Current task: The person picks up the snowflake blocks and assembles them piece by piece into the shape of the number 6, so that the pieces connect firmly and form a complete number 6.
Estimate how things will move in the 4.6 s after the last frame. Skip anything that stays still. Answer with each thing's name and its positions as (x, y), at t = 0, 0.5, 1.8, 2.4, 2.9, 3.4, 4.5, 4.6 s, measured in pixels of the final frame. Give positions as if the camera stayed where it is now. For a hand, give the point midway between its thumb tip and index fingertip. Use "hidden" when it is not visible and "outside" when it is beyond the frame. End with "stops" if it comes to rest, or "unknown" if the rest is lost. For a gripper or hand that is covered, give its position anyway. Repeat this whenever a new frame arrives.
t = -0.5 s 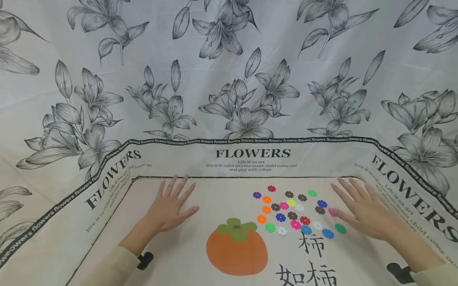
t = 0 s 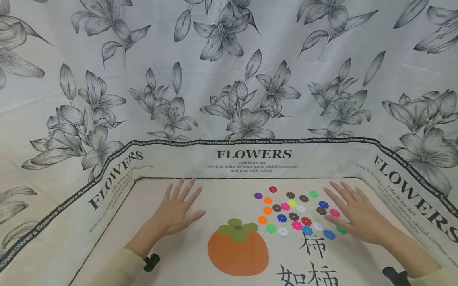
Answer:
orange snowflake block: (263, 220) (263, 220) (263, 220) (263, 220) (263, 219) (262, 219) (247, 217) (245, 216)
white snowflake block: (283, 232) (283, 232) (283, 232) (283, 232) (283, 232) (283, 233) (271, 228) (269, 228)
left hand: (210, 198) (218, 201) (248, 212) (261, 219) (270, 220) (269, 219) (256, 220) (255, 220)
right hand: (330, 202) (317, 209) (295, 224) (289, 230) (289, 232) (291, 233) (277, 230) (275, 229)

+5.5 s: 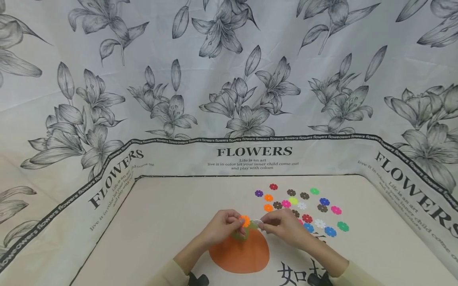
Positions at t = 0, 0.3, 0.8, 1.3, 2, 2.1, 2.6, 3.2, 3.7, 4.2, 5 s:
orange snowflake block: (245, 221) (244, 223) (243, 227) (244, 231) (241, 225) (241, 224) (241, 224) (241, 226) (241, 226) (240, 227) (242, 231)
white snowflake block: (256, 223) (254, 223) (251, 227) (252, 230) hidden hidden hidden hidden (246, 223) stops
green snowflake block: (272, 226) (272, 226) (272, 226) (272, 226) (272, 226) (272, 225) (273, 228) (262, 225) (257, 223) (255, 225) (252, 221)
left hand: (252, 221) (251, 222) (251, 227) (251, 232) (247, 223) (247, 222) (247, 222) (247, 224) (247, 224) (247, 226) (249, 228)
right hand: (264, 225) (261, 226) (259, 230) (258, 233) (277, 223) (278, 224) (279, 225) (270, 224) (266, 223) (263, 225) (260, 221)

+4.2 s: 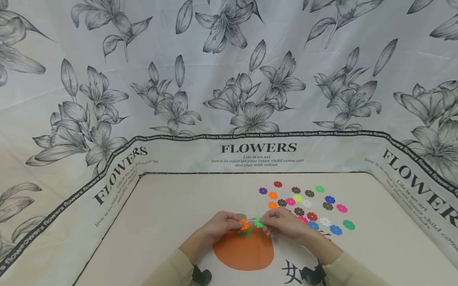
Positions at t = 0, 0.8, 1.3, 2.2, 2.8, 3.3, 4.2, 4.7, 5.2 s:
orange snowflake block: (244, 225) (246, 229) (244, 233) (242, 236) (242, 235) (242, 235) (239, 237) (239, 239) (244, 244)
white snowflake block: (250, 221) (249, 223) (246, 226) (245, 228) (244, 227) (244, 227) (242, 229) (243, 231) (245, 236)
green snowflake block: (259, 222) (256, 219) (251, 221) (248, 221) (248, 221) (247, 220) (247, 223) (248, 226) (247, 230)
dark blue snowflake block: hidden (288, 212) (288, 212) (286, 212) (285, 216) (265, 217) (255, 221) (254, 222) (251, 223)
right hand: (267, 223) (264, 219) (260, 219) (293, 211) (292, 215) (275, 218) (264, 223) (263, 225) (261, 220)

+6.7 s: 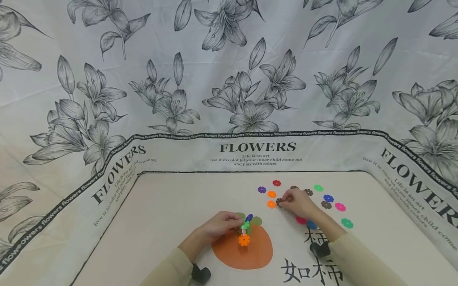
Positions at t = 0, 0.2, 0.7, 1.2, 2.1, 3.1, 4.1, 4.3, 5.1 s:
orange snowflake block: (244, 240) (244, 240) (244, 240) (244, 240) (241, 239) (250, 248) (249, 252) stops
white snowflake block: (244, 231) (244, 231) (244, 231) (244, 231) (242, 232) (248, 240) (246, 243) stops
green snowflake block: (246, 226) (246, 226) (246, 226) (246, 226) (245, 226) (247, 232) (243, 235) stops
dark blue snowflake block: (249, 218) (249, 218) (249, 218) (249, 218) (248, 219) (248, 225) stops
brown snowflake block: (280, 202) (276, 203) (265, 208) (256, 211) (252, 213) (250, 218) stops
right hand: (287, 203) (283, 204) (270, 207) (263, 211) (259, 212) (259, 215) (280, 192) (280, 192) (277, 203)

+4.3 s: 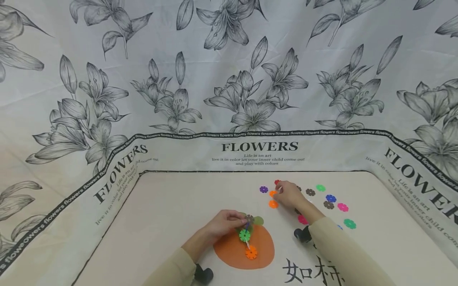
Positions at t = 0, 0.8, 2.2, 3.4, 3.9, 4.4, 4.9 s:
orange snowflake block: (251, 253) (251, 253) (247, 257) (259, 258) stops
brown snowflake block: (249, 220) (249, 220) (247, 223) (248, 230) stops
orange snowflake block: (273, 193) (271, 202) (254, 220) stops
orange snowflake block: (273, 204) (273, 204) (273, 204) (273, 204) (273, 205) (267, 208) (260, 213)
right hand: (282, 192) (279, 203) (263, 223) (283, 204) (281, 205) (273, 207) (267, 212)

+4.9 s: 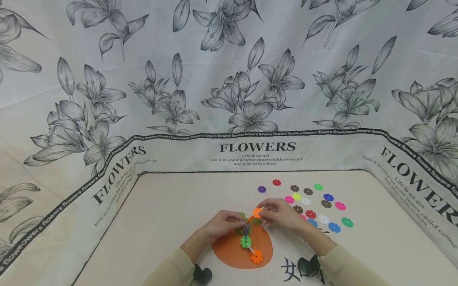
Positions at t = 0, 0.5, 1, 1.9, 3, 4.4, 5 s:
green snowflake block: (245, 241) (244, 244) (242, 243) (245, 246) (246, 252) stops
dark blue snowflake block: (245, 234) (244, 236) (243, 235) (245, 236) (243, 243) stops
brown snowflake block: (246, 229) (245, 231) (243, 229) (245, 231) (241, 236) stops
orange snowflake block: (250, 220) (249, 221) (248, 222) (247, 223) (243, 228) stops
orange snowflake block: (258, 213) (255, 216) (253, 216) (250, 216) (246, 221) stops
purple snowflake block: (262, 189) (262, 189) (262, 189) (262, 189) (262, 189) (260, 207) (255, 217)
right hand: (265, 211) (263, 214) (262, 214) (259, 213) (270, 191) (269, 209) (264, 220)

